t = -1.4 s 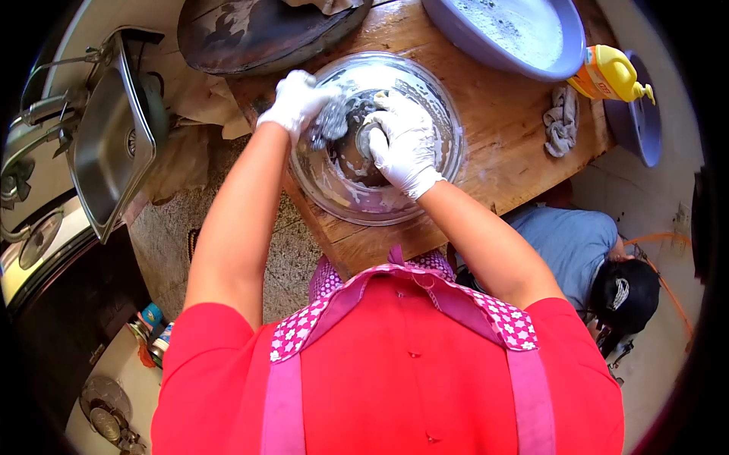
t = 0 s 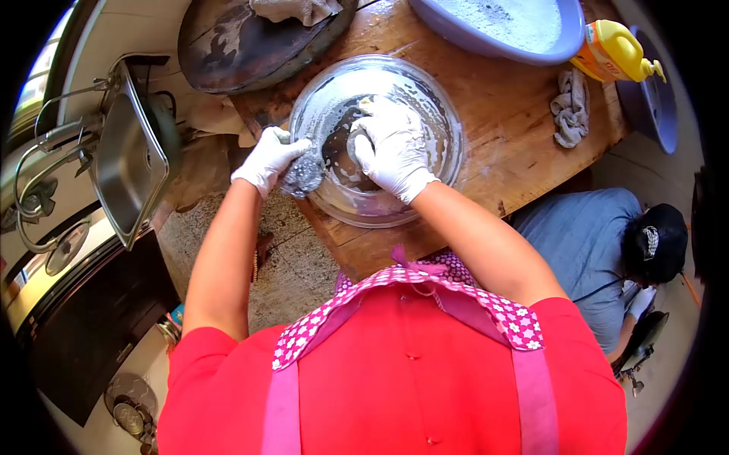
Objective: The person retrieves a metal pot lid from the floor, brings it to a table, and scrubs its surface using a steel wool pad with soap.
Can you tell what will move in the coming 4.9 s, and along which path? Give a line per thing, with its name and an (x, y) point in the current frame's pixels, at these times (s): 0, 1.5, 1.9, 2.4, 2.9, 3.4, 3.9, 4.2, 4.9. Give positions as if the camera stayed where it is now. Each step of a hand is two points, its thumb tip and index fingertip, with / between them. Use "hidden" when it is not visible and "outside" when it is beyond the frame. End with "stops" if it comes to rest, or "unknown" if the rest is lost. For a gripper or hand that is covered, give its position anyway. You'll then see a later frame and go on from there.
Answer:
round metal pot lid: (376, 140) (370, 144) (368, 142) (374, 140) (372, 141) (360, 145) (352, 149) (350, 153) (346, 158)
steel wool pad: (302, 173) (317, 151) (328, 113) (348, 92) (352, 93) (340, 109) (312, 142) (334, 199) (339, 206)
left hand: (314, 138)/(302, 136) (314, 133)/(317, 126) (344, 101)/(340, 88) (360, 91)/(359, 81) (356, 89)/(360, 77) (329, 105)/(330, 92) (312, 131)/(311, 120) (329, 187)/(324, 174) (340, 197)/(329, 182)

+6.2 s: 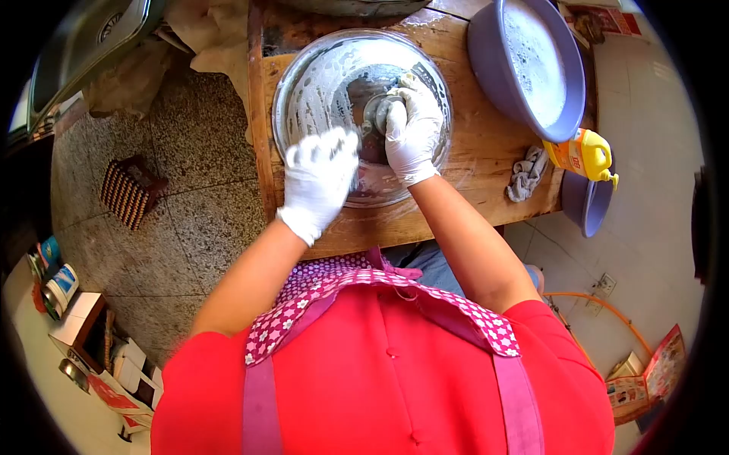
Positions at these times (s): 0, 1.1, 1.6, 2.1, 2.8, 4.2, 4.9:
round metal pot lid: (362, 117) (362, 116) (361, 119) (359, 120) (364, 124) (390, 125) (394, 125)
steel wool pad: (339, 157) (320, 118) (313, 107) (380, 186) (323, 163) (373, 202) (398, 198)
left hand: (351, 160)/(354, 138) (339, 118)/(334, 97) (329, 104)/(324, 87) (396, 198)/(395, 191) (330, 171)/(340, 158) (382, 171)/(329, 102) (411, 164)/(359, 101)
right hand: (393, 104)/(394, 94) (393, 104)/(393, 93) (396, 104)/(394, 95) (393, 104)/(395, 93) (391, 103)/(393, 92) (384, 113)/(377, 92) (385, 114)/(379, 92)

